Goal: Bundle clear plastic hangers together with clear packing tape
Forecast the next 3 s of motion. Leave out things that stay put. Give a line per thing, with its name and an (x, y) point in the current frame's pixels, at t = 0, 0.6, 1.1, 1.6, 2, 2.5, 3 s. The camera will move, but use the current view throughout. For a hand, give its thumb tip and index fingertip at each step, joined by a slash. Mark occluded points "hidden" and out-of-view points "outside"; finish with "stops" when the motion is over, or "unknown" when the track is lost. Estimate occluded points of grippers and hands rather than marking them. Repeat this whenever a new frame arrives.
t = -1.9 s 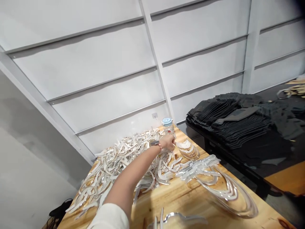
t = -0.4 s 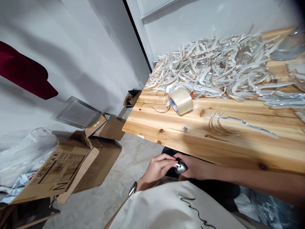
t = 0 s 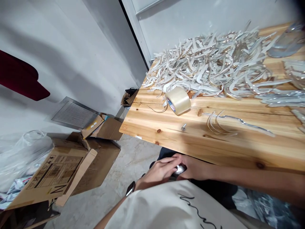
small silver earbud: (183, 127) (183, 127) (183, 127) (191, 131) (180, 137) (166, 145) (168, 165)
left hand: (176, 172)/(184, 161) (176, 168)/(176, 165) (185, 132)/(183, 125) (191, 135)/(197, 128) (184, 133)/(186, 133) (166, 149)/(166, 146) (172, 172)/(169, 165)

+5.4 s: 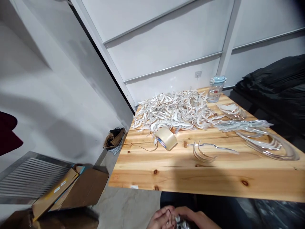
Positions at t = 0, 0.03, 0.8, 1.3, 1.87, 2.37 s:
shiny silver earbud case: (182, 224) (182, 225) (177, 215) (174, 215) (171, 213) (149, 225)
left hand: (169, 211)/(173, 211) (169, 211)/(173, 211) (171, 211)/(168, 201) (172, 212)/(169, 204) (148, 211)/(158, 207) outside/(151, 218)
right hand: outside/(170, 216) outside/(170, 216) (179, 228)/(172, 202) (179, 225)/(170, 201) (171, 225)/(168, 212) outside/(158, 207)

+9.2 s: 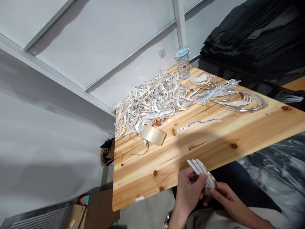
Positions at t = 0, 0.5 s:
left hand: (209, 173)/(209, 181) (197, 172)/(200, 180)
right hand: (208, 187)/(201, 195) (206, 181)/(198, 188)

